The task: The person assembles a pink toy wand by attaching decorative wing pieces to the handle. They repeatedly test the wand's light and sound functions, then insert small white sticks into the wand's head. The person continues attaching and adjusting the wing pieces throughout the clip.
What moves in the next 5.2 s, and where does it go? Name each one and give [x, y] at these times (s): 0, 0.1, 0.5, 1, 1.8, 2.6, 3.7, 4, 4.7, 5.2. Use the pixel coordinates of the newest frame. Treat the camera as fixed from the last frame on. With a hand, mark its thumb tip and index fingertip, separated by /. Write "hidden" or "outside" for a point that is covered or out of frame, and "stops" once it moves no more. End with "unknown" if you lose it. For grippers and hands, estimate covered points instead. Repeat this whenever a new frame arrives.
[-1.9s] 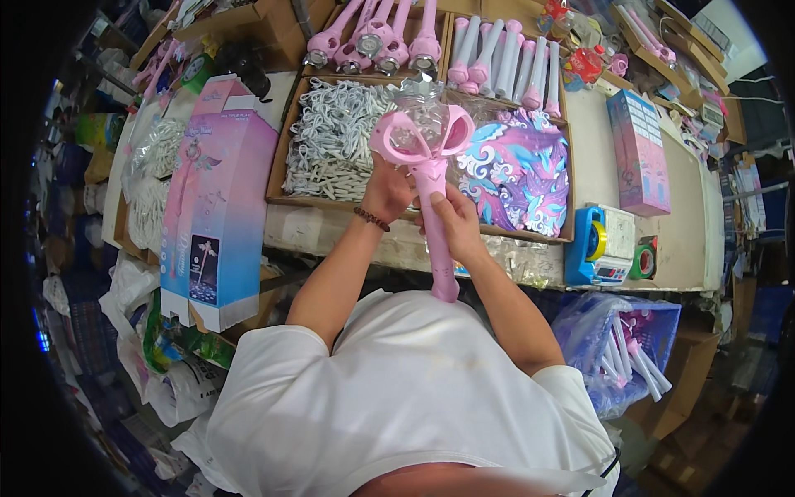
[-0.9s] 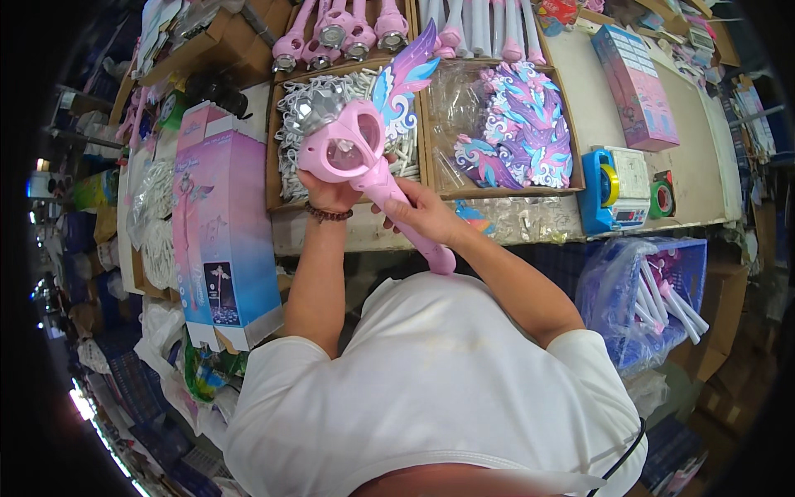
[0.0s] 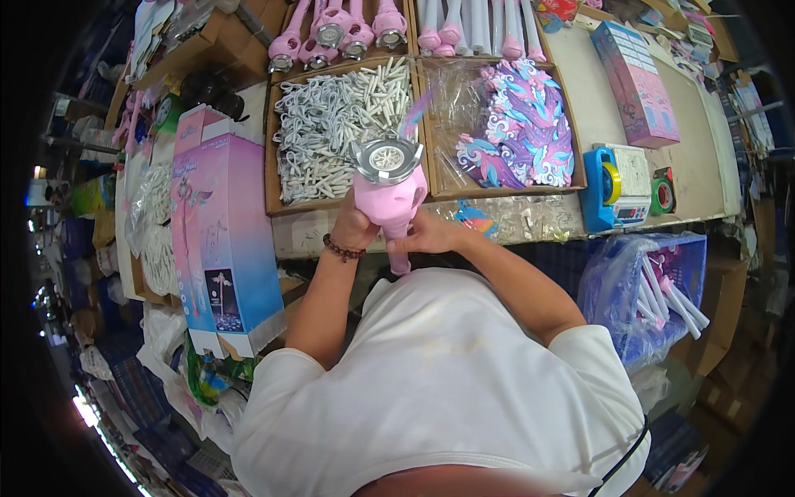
pink toy wand: [393, 211] [385, 205] [361, 203] [366, 191] [389, 181] [390, 166] [394, 160] [397, 159] stops
purple and blue wing piece: [484, 160] [484, 160] [481, 149] [424, 110] [451, 165] [446, 116] [453, 164] [465, 159] [452, 157] [460, 160]
left hand: [353, 216]/[385, 168] [353, 212]/[383, 165] [335, 209]/[353, 168] [338, 186]/[356, 150] [374, 186]/[379, 145] [384, 154]/[370, 129] [401, 151]/[376, 129] [404, 150]/[376, 128] unknown
right hand: [390, 248]/[381, 227] [407, 221]/[403, 200] [462, 144]/[478, 138] [448, 148]/[437, 138] [449, 176]/[450, 179] [427, 151]/[424, 160] [411, 183]/[411, 181] [423, 176]/[422, 175] stops

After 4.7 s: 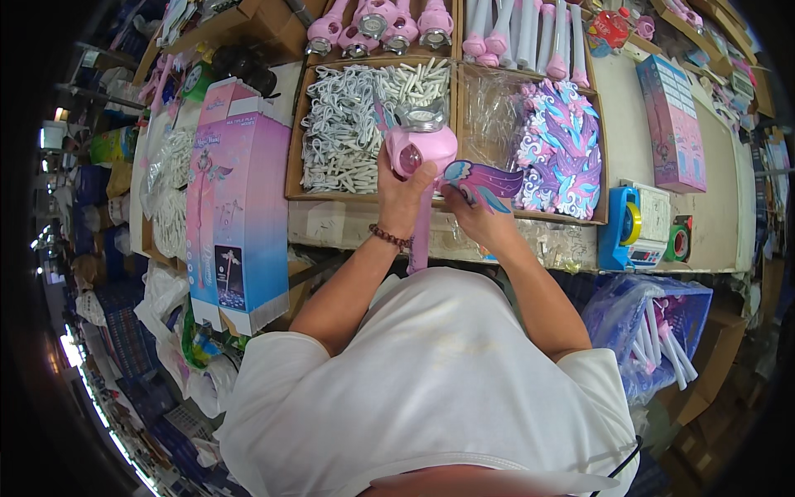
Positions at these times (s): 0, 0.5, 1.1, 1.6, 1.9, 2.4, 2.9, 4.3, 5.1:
purple and blue wing piece: [481, 183] [488, 187] [485, 191] [486, 191] [496, 194] [510, 193] [491, 187] [498, 186] [476, 197]

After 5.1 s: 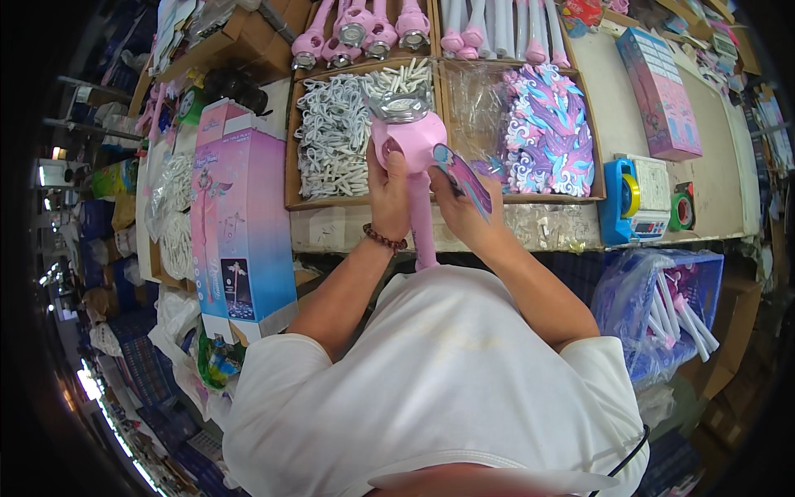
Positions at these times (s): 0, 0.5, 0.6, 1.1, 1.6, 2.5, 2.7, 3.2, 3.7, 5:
pink toy wand: [414, 164] [413, 159] [411, 158] [421, 161] [391, 155] [439, 168] [437, 165] [445, 190] [452, 195] [470, 182]
purple and blue wing piece: [462, 178] [487, 153] [484, 153] [490, 161] [489, 168] [511, 172] stops
left hand: [391, 152]/[385, 128] [421, 161]/[387, 125] [426, 162]/[388, 126] [429, 158]/[387, 129] [350, 150]/[369, 115] [389, 176]/[431, 154] [389, 173]/[430, 155] [430, 219]/[426, 158] [428, 220]/[439, 167] [444, 201]/[439, 154]
right hand: [431, 175]/[437, 182] [434, 164]/[434, 171] [434, 165]/[434, 169] [448, 169]/[447, 167] [491, 152]/[487, 168] [421, 182]/[448, 127] [418, 186]/[447, 127] [430, 211]/[446, 161] [444, 219]/[452, 167] [453, 206]/[463, 163]

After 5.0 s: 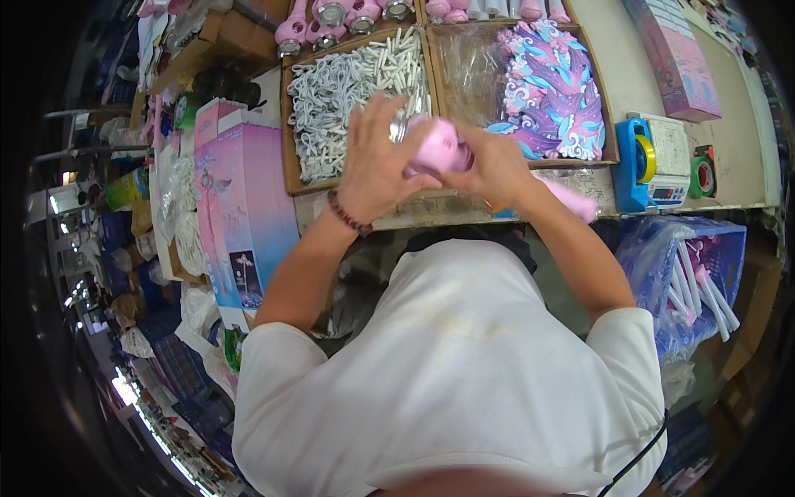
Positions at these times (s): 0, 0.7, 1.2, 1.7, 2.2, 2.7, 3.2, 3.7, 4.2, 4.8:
pink toy wand: [460, 154] [356, 152] [397, 154] [426, 137] [467, 145] [471, 152] [427, 136] [421, 111] [385, 118] [394, 130]
purple and blue wing piece: [512, 137] [514, 126] [502, 100] [507, 94] [505, 82] [499, 52] [502, 67] [458, 32] [502, 25] [478, 28]
left hand: [431, 177]/[419, 128] [299, 173]/[369, 123] [372, 175]/[404, 159] [414, 144]/[435, 139] [480, 157]/[463, 138] [476, 160]/[467, 138] [401, 142]/[423, 111] [387, 100]/[415, 80] [338, 114]/[385, 86] [344, 126]/[398, 95]
right hand: [445, 181]/[453, 133] [470, 138]/[476, 111] [511, 101]/[508, 91] [518, 118]/[516, 118] [505, 97]/[482, 93] [501, 77]/[479, 80] [498, 58]/[486, 57] [447, 88]/[436, 47] [453, 51]/[440, 60] [425, 86]/[421, 91]

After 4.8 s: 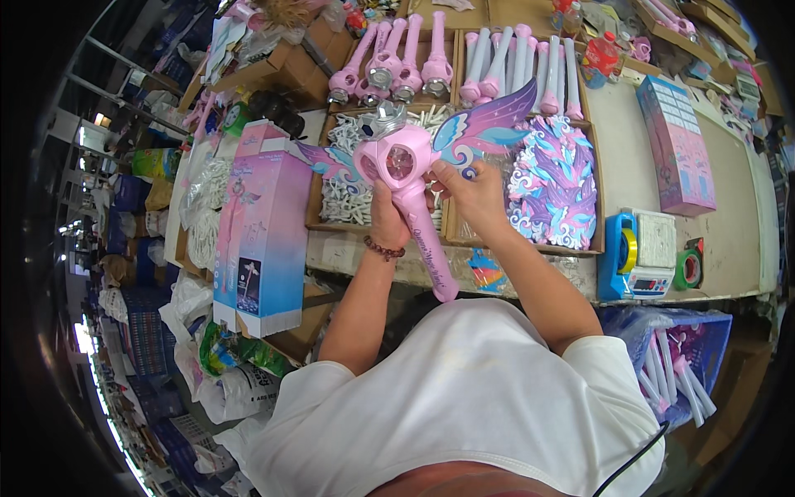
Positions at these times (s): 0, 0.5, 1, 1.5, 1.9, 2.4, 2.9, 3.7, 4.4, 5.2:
pink toy wand: [407, 194] [430, 198] [426, 198] [429, 190] [446, 183] [447, 186] [449, 185] [451, 184] [450, 185] [446, 176]
purple and blue wing piece: [482, 127] [501, 129] [500, 134] [483, 115] [503, 122] [516, 147] [517, 146] [519, 147] [517, 148] [501, 137]
left hand: [370, 181]/[418, 166] [400, 189]/[437, 176] [400, 183]/[426, 170] [408, 195]/[428, 175] [408, 222]/[426, 218] [425, 224]/[442, 221] [429, 226]/[447, 227] [435, 228]/[450, 232] [441, 232]/[453, 235] [397, 173]/[424, 163]
right hand: [438, 164]/[435, 168] [460, 165]/[452, 173] [459, 164]/[453, 166] [436, 210]/[426, 211] [451, 205]/[443, 208] [454, 206]/[444, 209] [453, 208]/[446, 205] [457, 201]/[449, 201] [446, 217]/[448, 208] [448, 203]/[437, 199]

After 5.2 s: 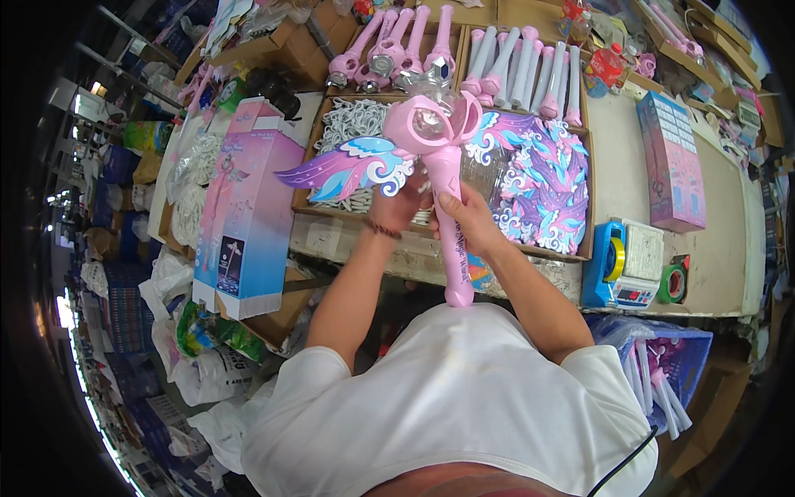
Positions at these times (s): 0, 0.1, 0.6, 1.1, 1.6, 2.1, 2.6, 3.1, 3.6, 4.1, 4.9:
pink toy wand: [441, 168] [431, 167] [411, 177] [423, 183] [417, 176] [432, 177] [464, 168] [451, 176] [434, 179] [453, 164] [461, 153]
purple and blue wing piece: [499, 134] [486, 131] [452, 97] [484, 127] [468, 121] [483, 108] [533, 145] [518, 143] [503, 136] [516, 107] [523, 103]
left hand: [390, 161]/[419, 153] [388, 136]/[415, 121] [359, 130]/[390, 110] [391, 187]/[410, 181] [345, 160]/[388, 129] [378, 152]/[400, 143] [418, 235]/[428, 234] [404, 180]/[431, 172] [393, 137]/[426, 122] [418, 173]/[430, 171] [444, 202]/[444, 201]
right hand: [441, 195]/[430, 191] [434, 197]/[422, 194] [418, 212]/[408, 208] [424, 208]/[420, 201] [425, 198]/[416, 201] [438, 199]/[428, 201] [461, 187]/[456, 188] [451, 196]/[443, 193] [435, 204]/[428, 201] [450, 189]/[444, 184] [459, 176]/[453, 177]

